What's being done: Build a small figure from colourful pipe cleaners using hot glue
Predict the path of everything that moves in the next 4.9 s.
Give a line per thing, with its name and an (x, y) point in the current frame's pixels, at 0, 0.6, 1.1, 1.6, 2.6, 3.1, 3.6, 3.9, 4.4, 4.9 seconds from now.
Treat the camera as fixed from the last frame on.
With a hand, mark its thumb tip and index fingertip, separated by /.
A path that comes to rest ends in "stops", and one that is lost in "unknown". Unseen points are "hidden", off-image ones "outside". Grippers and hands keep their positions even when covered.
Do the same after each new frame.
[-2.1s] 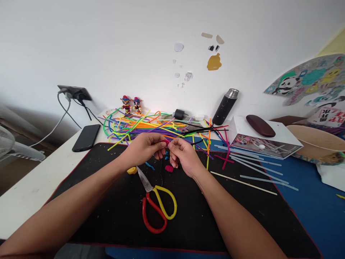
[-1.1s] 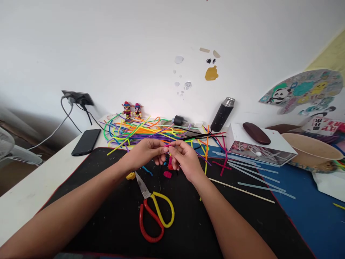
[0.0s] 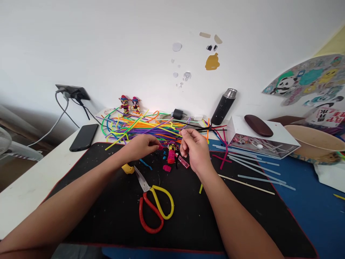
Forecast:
magenta pipe cleaner piece: (161, 147) (162, 149) (167, 162) (168, 174) stops
left hand: (162, 146)/(161, 149) (163, 149)/(160, 149) (165, 164)/(165, 165) (166, 173)/(165, 175) (163, 173)/(164, 173) (164, 168)/(163, 169) (165, 167)/(163, 167) (165, 168)/(163, 168) (164, 164)/(161, 166) (163, 152)/(156, 152)
right hand: (181, 129)/(182, 135) (175, 132)/(177, 139) (172, 134)/(174, 141) (169, 138)/(170, 145) (166, 141)/(168, 147) (167, 141)/(168, 146) (167, 141)/(169, 147) (167, 141)/(169, 147) (169, 139)/(170, 145) (171, 137)/(172, 143)

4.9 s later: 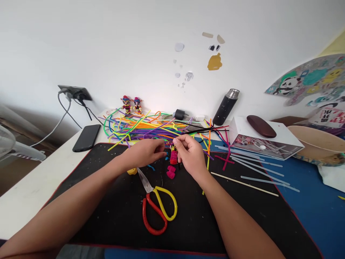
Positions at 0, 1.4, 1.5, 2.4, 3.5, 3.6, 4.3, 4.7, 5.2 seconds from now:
magenta pipe cleaner piece: (171, 169) (171, 169) (171, 169) (171, 149) (169, 140) stops
left hand: (165, 153)/(159, 153) (164, 158)/(165, 161) (166, 162)/(169, 165) (171, 153)/(169, 153) (171, 139)/(167, 144) (172, 140)/(168, 145) (172, 141)/(167, 146) (173, 143)/(168, 146) (173, 144)/(168, 148)
right hand: (173, 138)/(175, 144) (182, 131)/(182, 143) (181, 132)/(182, 144) (175, 136)/(177, 147) (172, 138)/(173, 144) stops

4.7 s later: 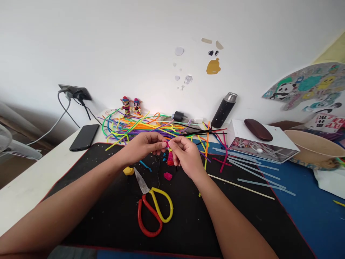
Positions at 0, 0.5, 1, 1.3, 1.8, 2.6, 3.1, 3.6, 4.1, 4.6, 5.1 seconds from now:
magenta pipe cleaner piece: (167, 144) (167, 144) (167, 143) (167, 143) (167, 144) (158, 131) (163, 165) (164, 171) (159, 167) stops
left hand: (171, 144)/(166, 147) (171, 145)/(165, 149) (170, 142)/(164, 146) (170, 143)/(165, 147) (171, 144)/(165, 148) (162, 130)/(157, 137) (163, 163)/(163, 167) (166, 172)/(163, 173) (157, 148)/(153, 156) (154, 142)/(149, 150) (155, 143)/(150, 151)
right hand: (169, 139)/(170, 146) (169, 140)/(170, 146) (170, 139)/(171, 146) (169, 139)/(171, 147) (169, 139)/(171, 147) (168, 139)/(171, 148) (168, 144)/(171, 152) (166, 151)/(167, 153) (165, 152)/(167, 151) (163, 153)/(165, 153) (162, 154)/(164, 152)

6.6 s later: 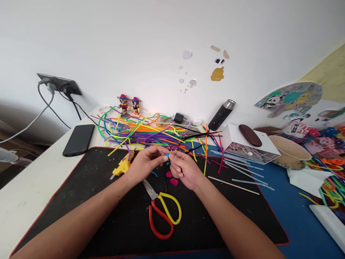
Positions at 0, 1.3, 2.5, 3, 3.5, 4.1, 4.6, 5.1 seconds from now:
red and yellow scissors: (158, 201) (158, 201) (158, 201) (158, 201) (158, 201) (169, 204) hidden hidden
yellow hot glue gun: (123, 167) (123, 167) (130, 163) (144, 157) (156, 149) (170, 145) (171, 139) (171, 144)
tiny blue pipe cleaner piece: (167, 155) (161, 148) (111, 138) (124, 134) (149, 216) (160, 239) hidden hidden
left hand: (170, 157)/(169, 154) (163, 147)/(161, 145) (109, 138)/(111, 138) (127, 133)/(128, 136) (151, 215)/(151, 217) (160, 242)/(161, 246) unknown
right hand: (169, 154)/(168, 158) (167, 165)/(166, 171) (134, 173)/(135, 165) (146, 166)/(148, 162) (163, 155)/(158, 156) (170, 149)/(163, 153) (168, 141)/(162, 143) (170, 145)/(165, 152)

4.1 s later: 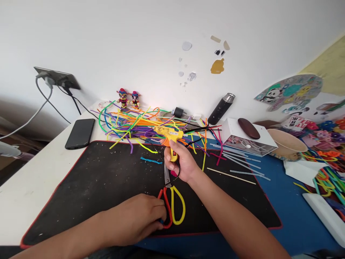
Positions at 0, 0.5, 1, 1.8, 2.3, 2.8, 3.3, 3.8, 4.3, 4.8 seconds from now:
red and yellow scissors: (169, 193) hidden hidden (121, 166) (123, 167) (121, 171) (119, 175) stops
yellow hot glue gun: (170, 136) (171, 131) (170, 135) (176, 146) (177, 145) (174, 147) (182, 137) (197, 139) (193, 143) (192, 143)
tiny blue pipe cleaner piece: (162, 222) hidden hidden (111, 170) (111, 183) (131, 154) (150, 127) (164, 130) (167, 134) (167, 136)
right hand: (170, 139)/(163, 144) (168, 133)/(162, 136) (170, 137)/(165, 144) (175, 149)/(165, 154) (175, 148)/(166, 154) (173, 150)/(165, 157) (180, 140)/(171, 147) (192, 142)/(181, 147) (188, 144)/(179, 156) (186, 145)/(180, 160)

